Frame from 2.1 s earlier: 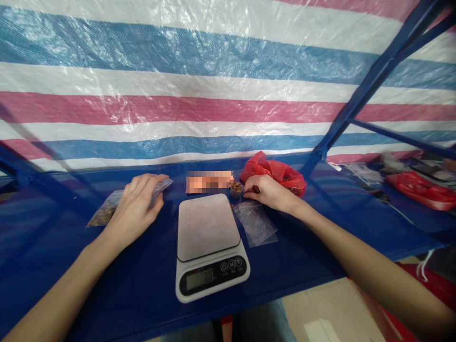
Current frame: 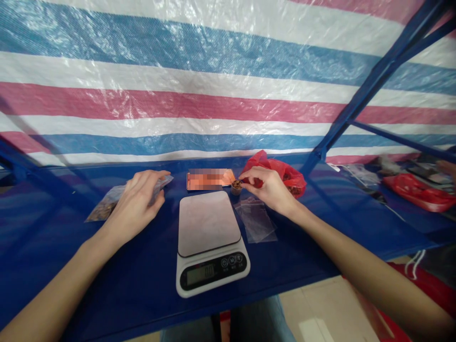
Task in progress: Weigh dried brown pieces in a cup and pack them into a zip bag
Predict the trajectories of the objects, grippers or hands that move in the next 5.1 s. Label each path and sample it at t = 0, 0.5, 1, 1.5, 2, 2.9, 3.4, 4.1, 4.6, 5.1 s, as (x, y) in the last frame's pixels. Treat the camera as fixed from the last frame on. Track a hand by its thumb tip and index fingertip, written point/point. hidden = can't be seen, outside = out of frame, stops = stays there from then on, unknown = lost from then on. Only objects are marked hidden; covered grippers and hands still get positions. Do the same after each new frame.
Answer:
small clear plastic cup: (236, 189) (237, 187) (232, 187) (211, 216) stops
small clear zip bag: hidden hidden hidden hidden hidden hidden hidden hidden (145, 175) (190, 171)
left hand: (164, 191)/(171, 177) (163, 190)/(169, 176) (160, 190)/(167, 175) (157, 185)/(165, 171) (146, 181)/(150, 187) (147, 185)/(157, 186) (162, 202)/(157, 178) (160, 205)/(171, 177) (147, 173)/(150, 152) (194, 170)/(194, 156)
right hand: (241, 182)/(240, 182) (237, 192)/(235, 169) (233, 192)/(233, 164) (221, 218)/(218, 179) (247, 175)/(242, 167) (246, 178)/(240, 172) (245, 180)/(241, 183) (243, 183)/(234, 182) (251, 175)/(242, 177) (200, 173)/(196, 171)

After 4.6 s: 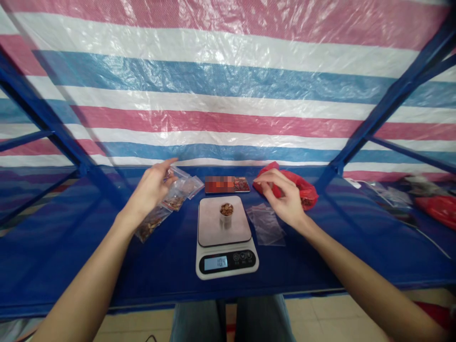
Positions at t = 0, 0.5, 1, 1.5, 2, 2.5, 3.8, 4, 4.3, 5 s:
small clear plastic cup: (227, 216) (227, 216) (227, 216) (227, 216) (226, 216) (224, 191) (254, 185) (251, 196) hidden hidden
small clear zip bag: (175, 177) (213, 176) (215, 181) (210, 191) (205, 198) (214, 199) (204, 185) (209, 190) (229, 190) (233, 192)
left hand: (176, 176)/(179, 159) (216, 176)/(217, 164) (219, 182)/(225, 171) (214, 183)/(220, 183) (209, 194)/(211, 195) (214, 195)/(217, 192) (212, 172)/(203, 165) (225, 181)/(215, 180) (235, 169)/(228, 181) (228, 175)/(227, 183)
right hand: (263, 183)/(255, 185) (221, 178)/(218, 176) (225, 183)/(222, 187) (228, 193)/(211, 194) (224, 222)/(224, 207) (223, 200)/(220, 188) (251, 189)/(256, 186) (247, 196)/(254, 195) (240, 177)/(241, 188) (242, 178)/(240, 189)

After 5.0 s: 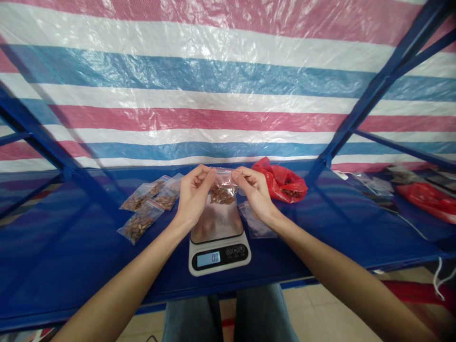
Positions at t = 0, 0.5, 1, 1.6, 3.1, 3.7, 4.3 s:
small clear zip bag: (223, 188) (225, 192) (227, 197) (224, 194) (215, 192) (145, 181) hidden
left hand: (218, 171)/(218, 179) (225, 176)/(223, 182) (230, 182)/(228, 188) (224, 178)/(224, 182) (218, 177)/(214, 182) (153, 169)/(148, 159) (167, 176)/(174, 169)
right hand: (232, 173)/(230, 184) (232, 178)/(230, 188) (228, 179)/(230, 192) (229, 177)/(229, 186) (237, 175)/(236, 183) (270, 159)/(274, 165) (285, 185)/(282, 186)

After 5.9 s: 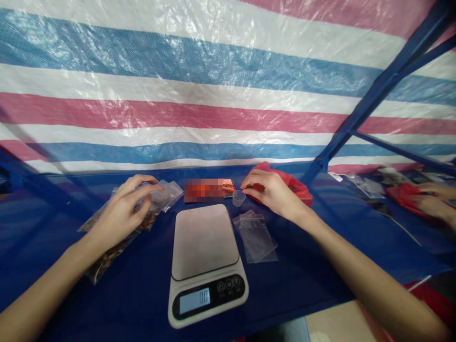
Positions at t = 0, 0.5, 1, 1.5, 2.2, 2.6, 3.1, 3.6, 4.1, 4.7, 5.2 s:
pinch of dried brown pieces: hidden hidden hidden hidden hidden hidden (285, 185) (252, 182) (239, 194) (238, 197) (238, 202)
left hand: (149, 197)/(163, 190) (149, 198)/(162, 191) (149, 197)/(161, 192) (142, 194)/(156, 192) (143, 195)/(156, 192) (145, 194)/(158, 194) (145, 195)/(157, 194) (145, 196)/(156, 195) (146, 196)/(157, 195) stops
right hand: (242, 188)/(243, 192) (248, 174)/(243, 179) (303, 195)/(292, 189) (283, 195)/(274, 188) (284, 188)/(280, 187) (288, 195)/(281, 190) (289, 186)/(281, 186) (246, 188)/(241, 189) (240, 196)/(237, 205) (237, 196)/(232, 203) (231, 190)/(228, 191)

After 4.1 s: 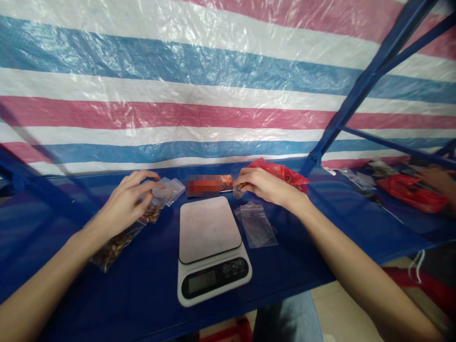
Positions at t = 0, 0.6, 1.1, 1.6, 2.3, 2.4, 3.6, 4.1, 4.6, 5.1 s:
right hand: (240, 188)/(238, 196) (237, 188)/(233, 194) (231, 182)/(228, 183) (223, 176)/(216, 175) (230, 171)/(230, 181) (231, 170)/(230, 181) (219, 181)/(215, 190) (217, 183)/(212, 189) (218, 181)/(212, 186) (206, 174)/(209, 185)

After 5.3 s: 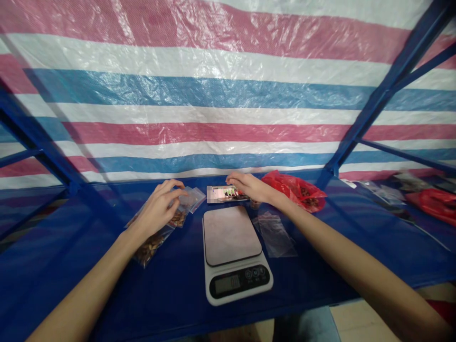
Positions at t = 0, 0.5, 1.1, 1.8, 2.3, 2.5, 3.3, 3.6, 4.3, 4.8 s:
right hand: (230, 182)/(227, 187) (246, 179)/(247, 188) (249, 179)/(249, 185) (245, 179)/(243, 188) (237, 186)/(237, 197) (237, 187)/(238, 197) (244, 180)/(239, 182) (243, 180)/(242, 188) (225, 176)/(227, 186) (223, 174)/(225, 184)

